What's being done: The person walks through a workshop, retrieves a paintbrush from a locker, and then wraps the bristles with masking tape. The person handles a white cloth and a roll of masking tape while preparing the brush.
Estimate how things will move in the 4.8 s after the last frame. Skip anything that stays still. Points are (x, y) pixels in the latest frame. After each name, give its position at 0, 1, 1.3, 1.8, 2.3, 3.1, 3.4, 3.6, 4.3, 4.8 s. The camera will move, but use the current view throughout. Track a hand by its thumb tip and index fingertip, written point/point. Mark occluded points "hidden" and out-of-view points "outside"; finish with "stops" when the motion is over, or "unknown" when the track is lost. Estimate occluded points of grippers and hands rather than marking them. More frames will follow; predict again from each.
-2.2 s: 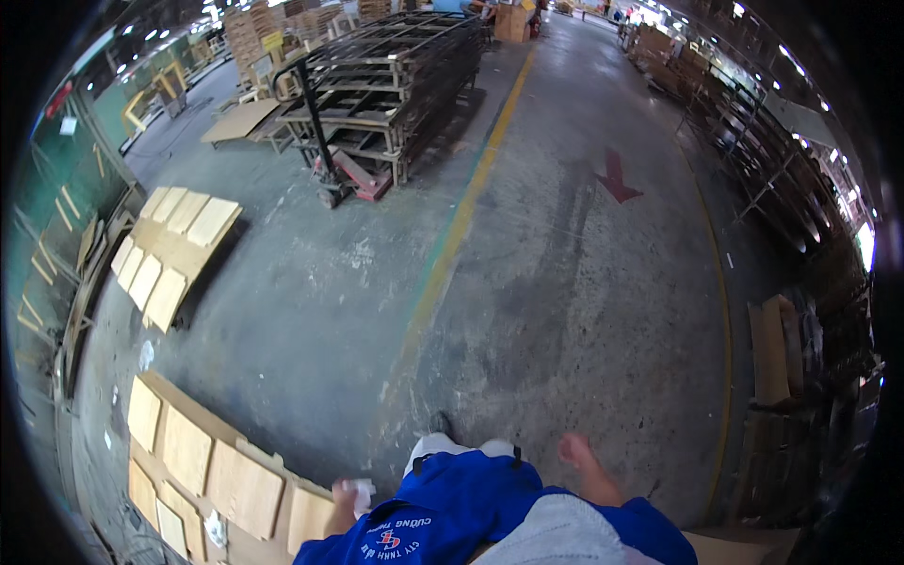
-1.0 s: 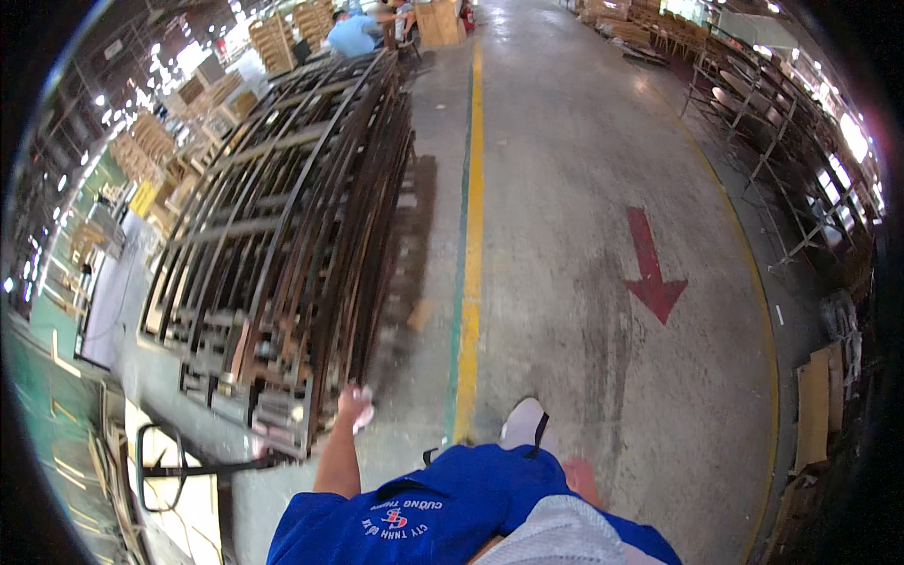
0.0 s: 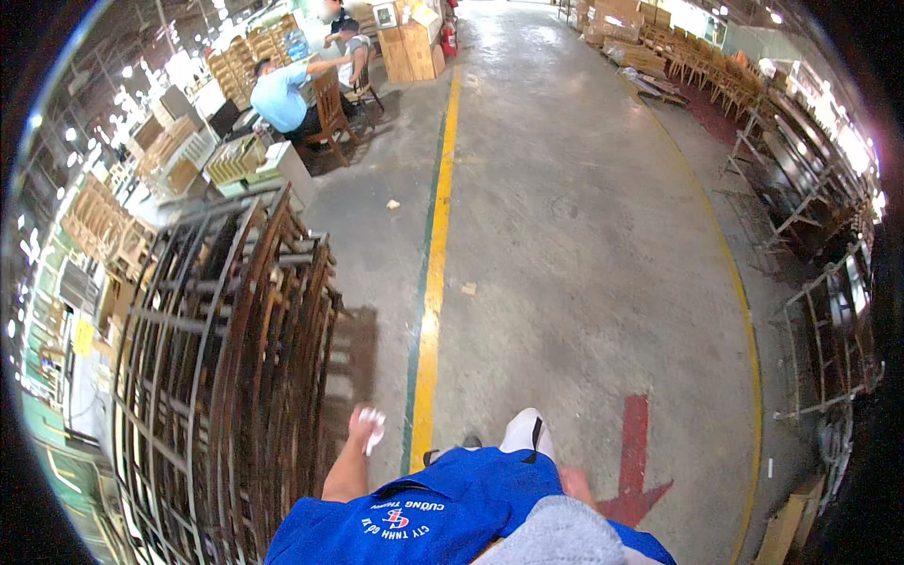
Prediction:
white cloth: (373, 429) (442, 153) (463, 80) (467, 51) (469, 33) (474, 26) (477, 18) (481, 28) (479, 7) (473, 4)
left hand: (374, 426)/(371, 406) (444, 151)/(439, 149) (464, 83)/(463, 76) (469, 100)/(465, 104) (471, 33)/(469, 32) (475, 25)/(473, 26) (478, 18)/(477, 18) (482, 27)/(481, 29) (479, 6)/(477, 7) (480, 15)/(479, 16)
right hand: (564, 463)/(560, 465) (568, 169)/(567, 172) (555, 149)/(556, 151) (550, 55)/(550, 57) (528, 71)/(528, 72) (518, 43)/(518, 43) (517, 36)/(518, 37) (520, 22)/(520, 23) (513, 24)/(513, 24) (506, 3)/(506, 4)

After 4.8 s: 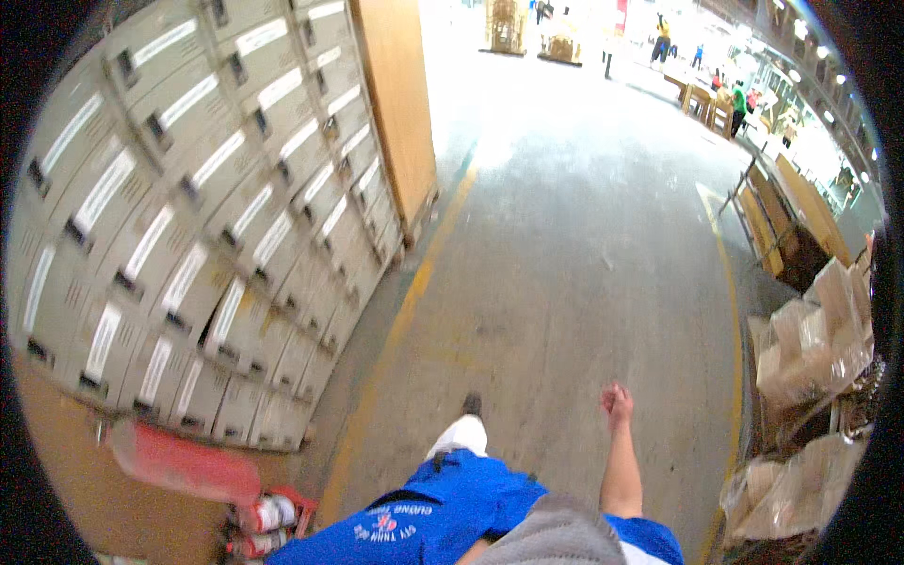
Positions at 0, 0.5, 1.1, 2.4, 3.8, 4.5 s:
white cloth: (396, 375) (442, 214) hidden (366, 113) (303, 144) (273, 162)
left hand: (387, 520)/(383, 519) (441, 216)/(438, 211) (445, 199)/(441, 200) (367, 112)/(361, 115) (302, 145)/(300, 148) (269, 165)/(267, 169)
right hand: (613, 390)/(611, 387) (563, 344)/(562, 348) (552, 132)/(550, 135) (409, 100)/(410, 103) (244, 123)/(244, 127) (222, 155)/(222, 159)

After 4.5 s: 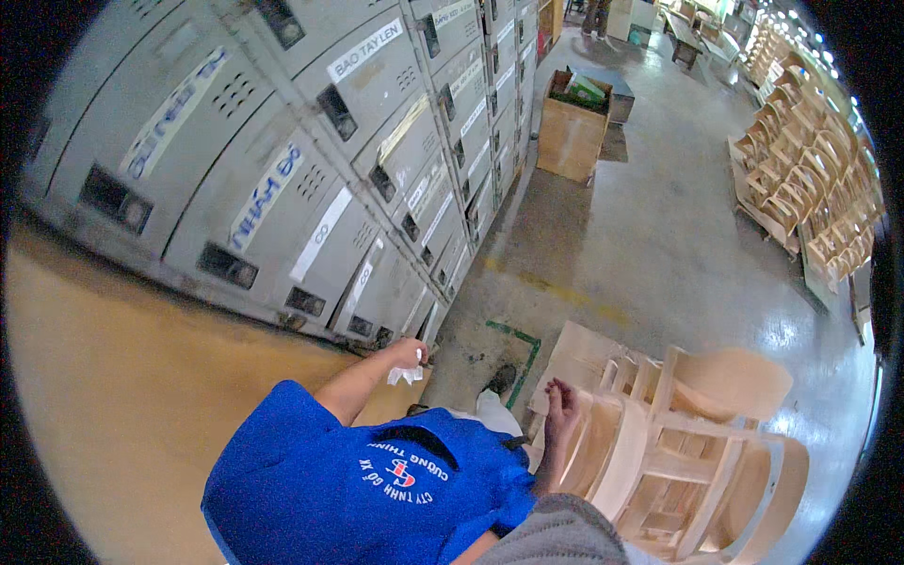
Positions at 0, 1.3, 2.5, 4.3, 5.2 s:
white cloth: (405, 371) (523, 186) (659, 328) (679, 328) (716, 321)
grey metal locker door: hidden (462, 171) (462, 171) (462, 171) (503, 183)
left hand: (414, 365)/(423, 362) (524, 183)/(520, 175) (652, 331)/(648, 337) (673, 330)/(666, 341) (711, 324)/(705, 337)
right hand: (555, 388)/(554, 380) (616, 129)/(611, 131) (679, 200)/(678, 203) (604, 206)/(608, 205) (515, 215)/(514, 213)

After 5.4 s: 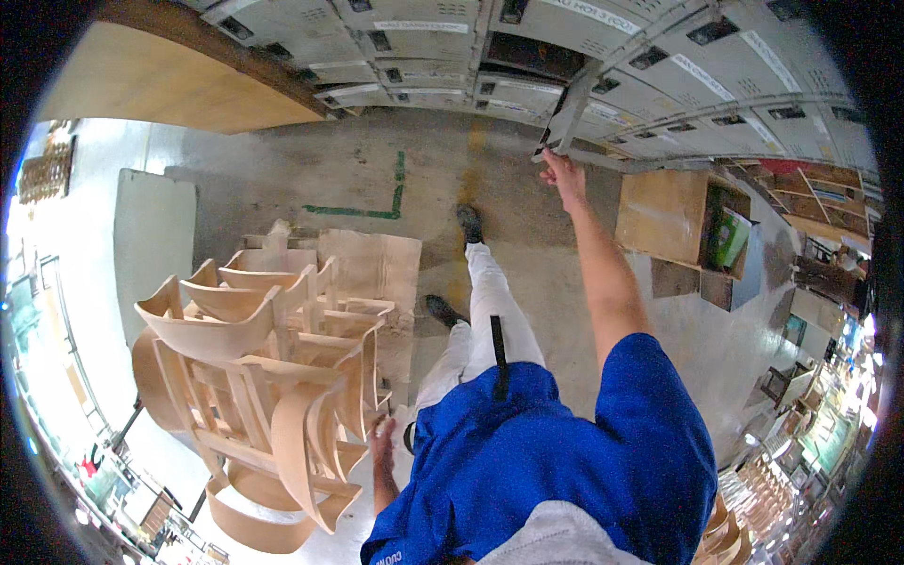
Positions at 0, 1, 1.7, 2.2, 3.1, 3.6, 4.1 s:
white cloth: (426, 428) (461, 327) (463, 230) (480, 199) (474, 272) (473, 254) (477, 259)
grey metal locker door: (568, 113) (589, 128) stops
wide yellow-handled paintbrush: hidden hidden (502, 129) (485, 174) (462, 259) (464, 242) (467, 249)
left hand: (394, 422)/(385, 415) (453, 333)/(443, 329) (463, 237)/(455, 227) (493, 191)/(487, 187) (470, 265)/(470, 273) (473, 247)/(472, 252) (476, 253)/(475, 259)
right hand: (548, 152)/(545, 160) (550, 39)/(562, 35) (523, 170)/(525, 165) (518, 199)/(508, 210) (577, 23)/(586, 21) (579, 21)/(586, 28) (577, 17)/(573, 22)

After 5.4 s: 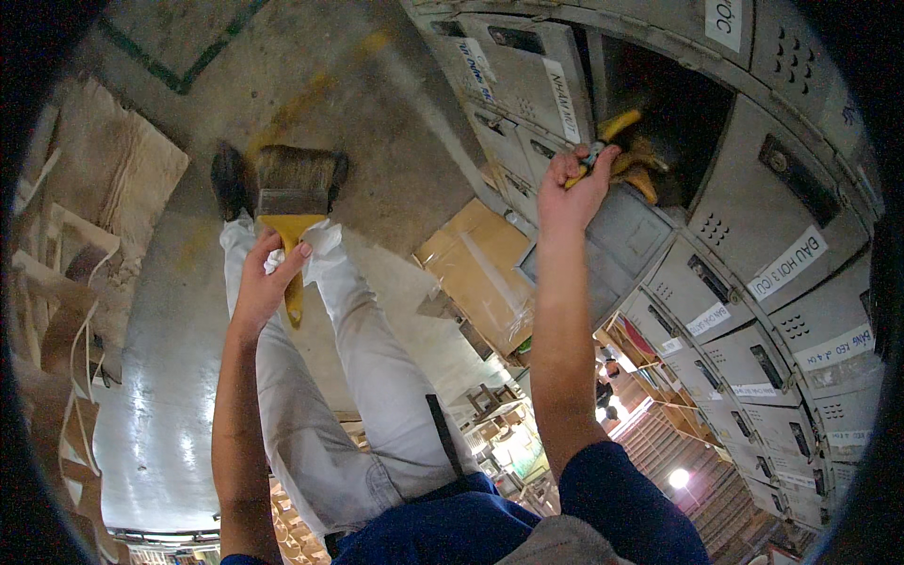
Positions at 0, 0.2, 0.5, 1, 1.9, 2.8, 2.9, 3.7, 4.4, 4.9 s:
white cloth: (316, 251) (323, 247) (354, 244) (338, 256) (254, 248) (243, 249) (246, 247) (261, 220) (307, 235) (344, 218)
wide yellow-handled paintbrush: (292, 215) (299, 210) (320, 205) (318, 208) (220, 226) (214, 233) (215, 227) (240, 188) (257, 208) (272, 196)
yellow paintbrush with blue label: (610, 131) (589, 147) (561, 198) (410, 223) (312, 225) (294, 235) (292, 230) (325, 193) (297, 108) (297, 108)
pair of worn dark-bristled paintbrushes: (634, 165) (627, 180) (576, 190) (409, 192) (406, 192) (430, 188) (430, 187) (439, 193) (335, 164) (287, 186)
left hand: (303, 249)/(300, 242) (312, 246)/(308, 240) (337, 246)/(335, 237) (344, 251)/(345, 232) (280, 238)/(254, 236) (260, 247)/(246, 233) (256, 244)/(245, 230) (294, 203)/(272, 197) (280, 221)/(278, 216) (314, 208)/(297, 196)
right hand: (617, 151)/(596, 148) (593, 190)/(570, 188) (557, 250)/(535, 252) (438, 263)/(408, 275) (395, 254)/(381, 260) (428, 240)/(409, 248) (430, 241)/(410, 248) (419, 241)/(416, 237) (339, 239)/(352, 216) (377, 252)/(375, 222)

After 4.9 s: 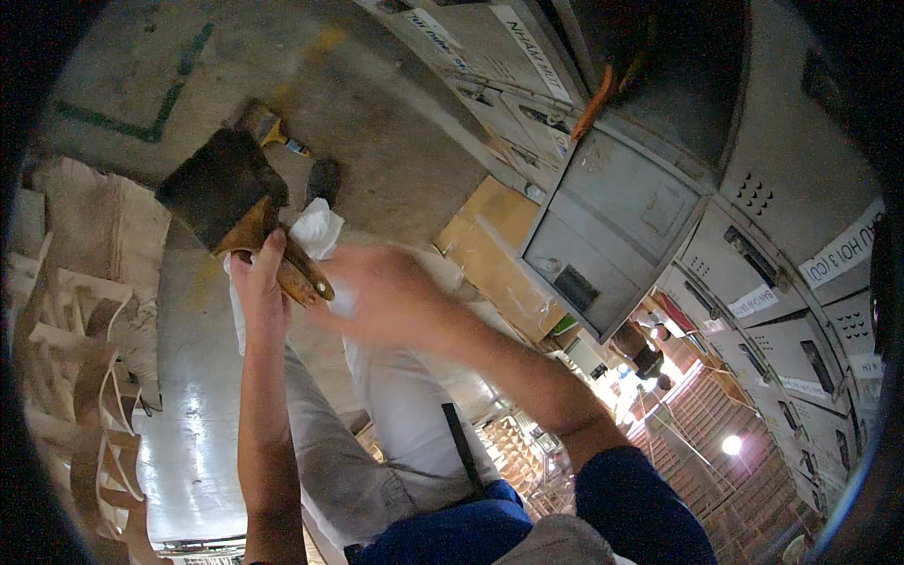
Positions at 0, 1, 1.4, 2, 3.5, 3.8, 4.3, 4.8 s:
white cloth: (314, 237) (267, 301) (255, 297) (296, 303) (410, 159) (381, 162) (357, 265) (294, 293)
wide yellow-handled paintbrush: (234, 233) (207, 291) (195, 278) (248, 278) (576, 100) (583, 97) hidden hidden
pair of worn dark-bristled paintbrushes: (247, 219) (211, 279) (199, 272) (248, 268) (606, 116) (606, 114) hidden hidden
black-bristled paintbrush with yellow handle: hidden (442, 135) (431, 157) (618, 71) hidden hidden hidden hidden
orange-handled tool: (593, 103) (593, 103) (593, 103) (610, 86) hidden hidden hidden hidden
left hand: (276, 236)/(263, 224) (239, 303)/(225, 284) (224, 300)/(210, 285) (272, 301)/(260, 281) (586, 186)/(516, 75) (581, 176)/(520, 92) (388, 223)/(373, 177) (316, 257)/(305, 221)
right hand: (337, 276)/(331, 242) (446, 189)/(430, 198) (438, 197)/(424, 198) (587, 87)/(612, 83) (542, 147)/(573, 115) (562, 125)/(581, 103) (665, 26)/(663, 26) (646, 13)/(640, 13)

